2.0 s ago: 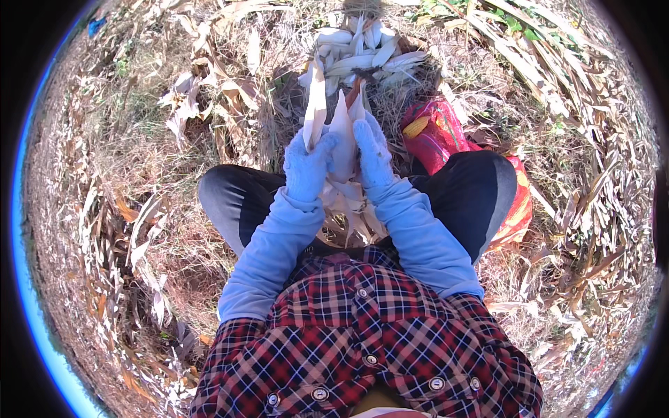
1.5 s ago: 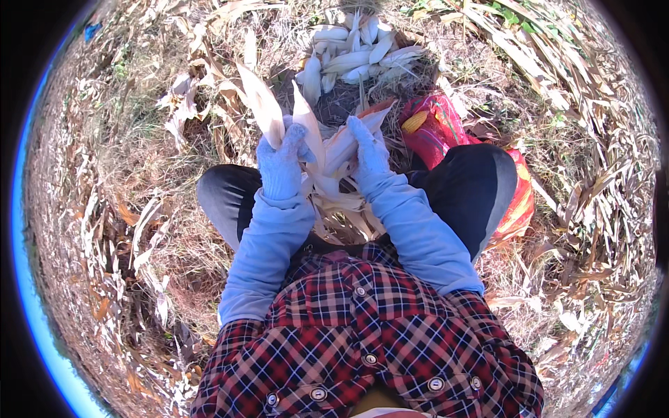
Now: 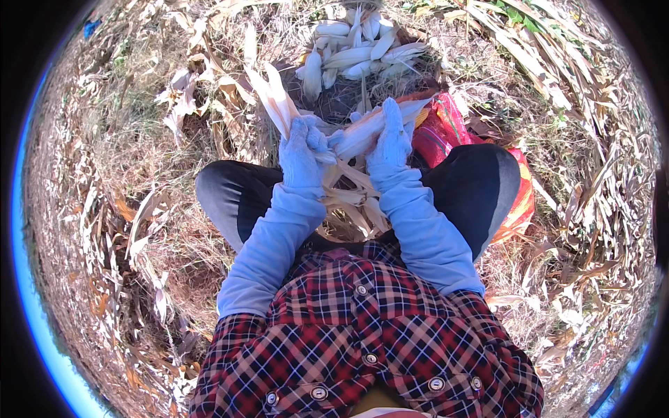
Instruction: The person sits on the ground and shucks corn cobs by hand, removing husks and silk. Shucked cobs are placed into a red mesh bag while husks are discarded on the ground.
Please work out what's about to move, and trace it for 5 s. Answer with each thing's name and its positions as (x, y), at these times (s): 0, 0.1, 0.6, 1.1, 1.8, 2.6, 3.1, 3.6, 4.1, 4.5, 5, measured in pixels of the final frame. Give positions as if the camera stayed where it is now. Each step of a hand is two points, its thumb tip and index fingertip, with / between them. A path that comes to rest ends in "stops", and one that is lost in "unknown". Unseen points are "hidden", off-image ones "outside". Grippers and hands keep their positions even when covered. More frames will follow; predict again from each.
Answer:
ear of corn: (368, 131) (369, 131) (371, 123) (360, 119) (346, 123) (346, 124) (354, 119) (387, 122) (392, 116) (391, 125) (414, 133)
bunch of pale husk leaves: (278, 102) (280, 102) (278, 104) (332, 108) (317, 93) (309, 100) (299, 106) (251, 130) (399, 188) (420, 225) (364, 97)
left hand: (298, 118)/(312, 120) (298, 119)/(313, 122) (290, 122)/(303, 130) (348, 149)/(349, 139) (337, 127)/(331, 117) (333, 132)/(330, 125) (325, 135)/(322, 129) (300, 171)/(307, 147) (367, 191)/(374, 158) (387, 211)/(397, 192) (362, 122)/(375, 112)
right hand: (391, 104)/(392, 104) (390, 103)/(392, 102) (372, 107)/(355, 91) (367, 104)/(366, 88) (360, 112)/(328, 112) (362, 110)/(329, 112) (364, 113)/(342, 107) (427, 104)/(389, 92) (425, 103)/(386, 85) (423, 97)/(390, 94) (429, 103)/(397, 100)

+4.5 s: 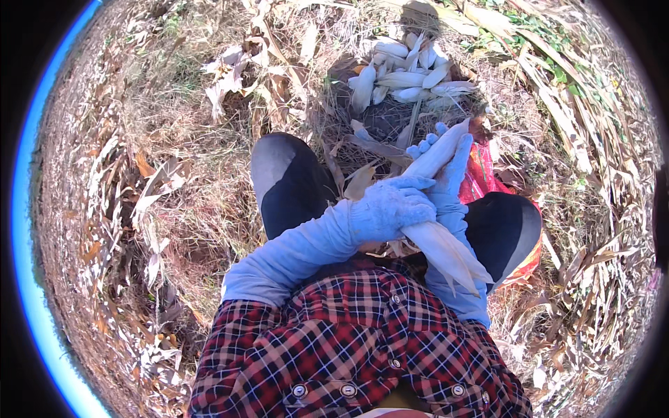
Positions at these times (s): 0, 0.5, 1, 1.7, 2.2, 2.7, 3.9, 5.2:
ear of corn: (437, 156) (455, 168) (450, 168) (439, 169) (437, 173) (436, 173) (395, 152) (434, 163)
bunch of pale husk leaves: (444, 252) (423, 124) (228, 98) (291, 143) (296, 157) (278, 164) hidden hidden
left hand: (417, 233)/(431, 218) (416, 147)/(429, 141) (247, 106)/(242, 106) (294, 152)/(284, 145) (297, 175)/(286, 159) (270, 177)/(256, 170) (391, 115)/(406, 128) (416, 199)/(412, 187)
right hand: (469, 137)/(439, 126) (474, 143)/(444, 133) (475, 137)/(448, 136) (459, 137)/(436, 142) (456, 141)/(433, 146) (461, 142)/(435, 142) (385, 166)/(398, 147) (458, 144)/(444, 141)

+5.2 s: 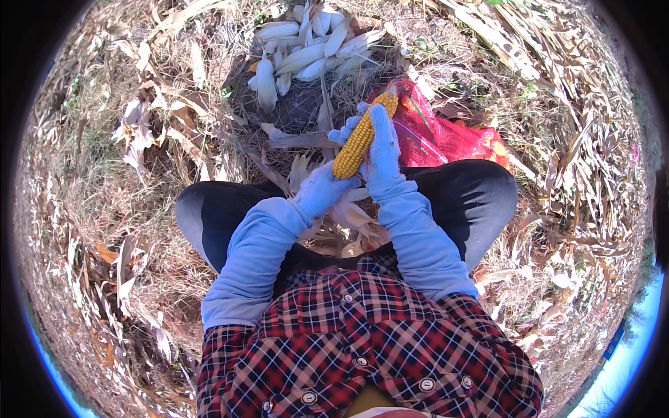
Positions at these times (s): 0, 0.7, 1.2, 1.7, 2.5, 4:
ear of corn: (362, 137) (374, 114) (403, 108) (411, 110) stops
ear of corn: (266, 84) (266, 84) (266, 84) (266, 84) (266, 84) (333, 145)
left hand: (357, 182)/(349, 170) (355, 218)/(357, 186) (358, 205)/(360, 178) (360, 206)/(359, 181) (268, 105)/(258, 112) (294, 138)/(293, 119)
right hand: (379, 109)/(364, 111) (372, 92)/(367, 102) (408, 123)/(415, 112) (368, 160)/(371, 160) (326, 122)/(331, 121) (344, 115)/(315, 115)

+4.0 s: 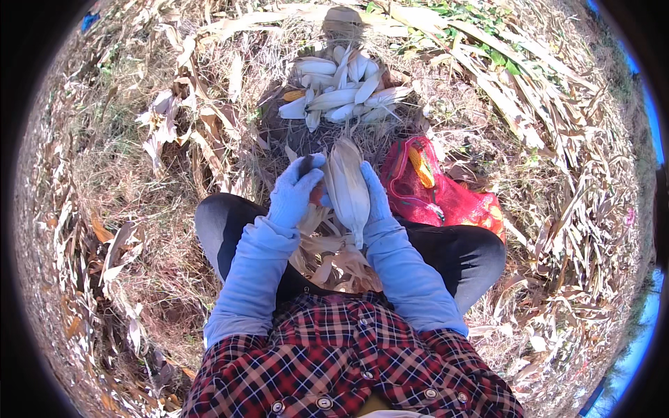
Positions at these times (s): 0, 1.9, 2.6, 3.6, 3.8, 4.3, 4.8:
ear of corn: (347, 188) (339, 169) (332, 176) (368, 176) (359, 177) (375, 180) (389, 168)
left hand: (320, 176)/(322, 158) (324, 174)/(320, 167) (308, 168)/(314, 168) (348, 204)/(356, 193) (358, 210)/(358, 213) (347, 186)/(358, 191) (347, 217)/(336, 198)
right hand: (367, 165)/(341, 158) (349, 169)/(341, 163) (352, 176)/(341, 169) (382, 170)/(360, 166) (370, 169)/(353, 168) (373, 172)/(366, 169) (398, 157)/(376, 151)

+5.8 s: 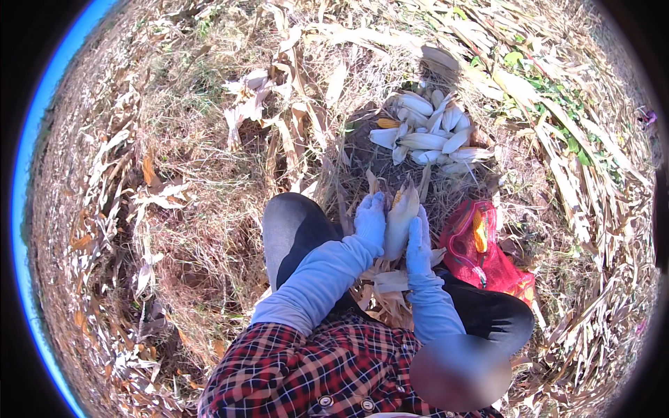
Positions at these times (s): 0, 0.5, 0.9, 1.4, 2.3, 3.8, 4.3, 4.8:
ear of corn: (399, 223) (412, 226) (403, 229) (423, 229) (408, 226) (418, 227) (421, 232) (456, 241)
left hand: (378, 192)/(385, 192) (402, 198)/(400, 199) (394, 196)/(395, 198) (396, 196)/(402, 198) (420, 232)/(406, 217) (417, 218)/(415, 201) (421, 218)/(419, 215) (417, 230)/(418, 232)
right hand: (408, 220)/(413, 202) (414, 227)/(414, 215) (405, 229)/(405, 215) (433, 221)/(427, 215) (424, 223)/(422, 218) (407, 234)/(406, 218) (407, 240)/(404, 224) (474, 228)/(466, 230)

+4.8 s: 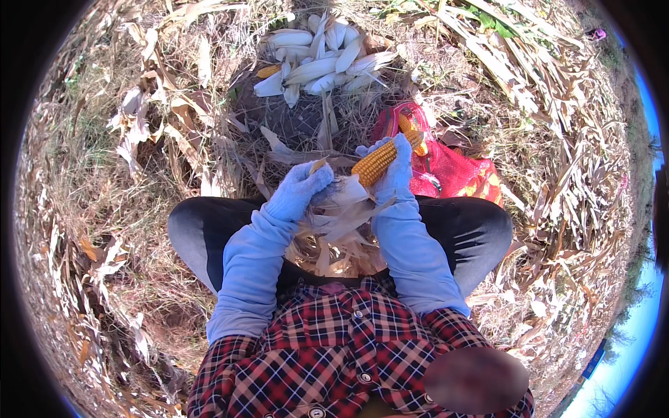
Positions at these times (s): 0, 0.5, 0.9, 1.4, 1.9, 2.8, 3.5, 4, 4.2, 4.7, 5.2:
ear of corn: (383, 159) (370, 155) (366, 157) (363, 160) (362, 163) (390, 154) (379, 142) (400, 144) (394, 136) (397, 128) (397, 128)
bunch of pale husk leaves: (340, 204) (347, 215) (349, 220) (352, 222) (353, 225) (349, 223) (360, 215) (357, 202) stops
left hand: (328, 168)/(333, 169) (364, 202)/(353, 180) (361, 195)/(352, 183) (359, 200)/(350, 194) (358, 202)/(348, 195) (337, 176)/(337, 164) (365, 250)/(377, 236) (354, 224)/(353, 202) (344, 184)/(338, 179) (282, 104)/(278, 106) (305, 83)/(298, 64)
right hand: (396, 137)/(388, 142) (369, 145)/(364, 139) (360, 141)/(363, 134) (353, 147)/(357, 144) (353, 149)/(355, 148) (403, 131)/(386, 131) (373, 123)/(368, 130) (395, 148)/(408, 144) (384, 150)/(393, 145) (372, 125)/(371, 122) (347, 130)/(346, 126)

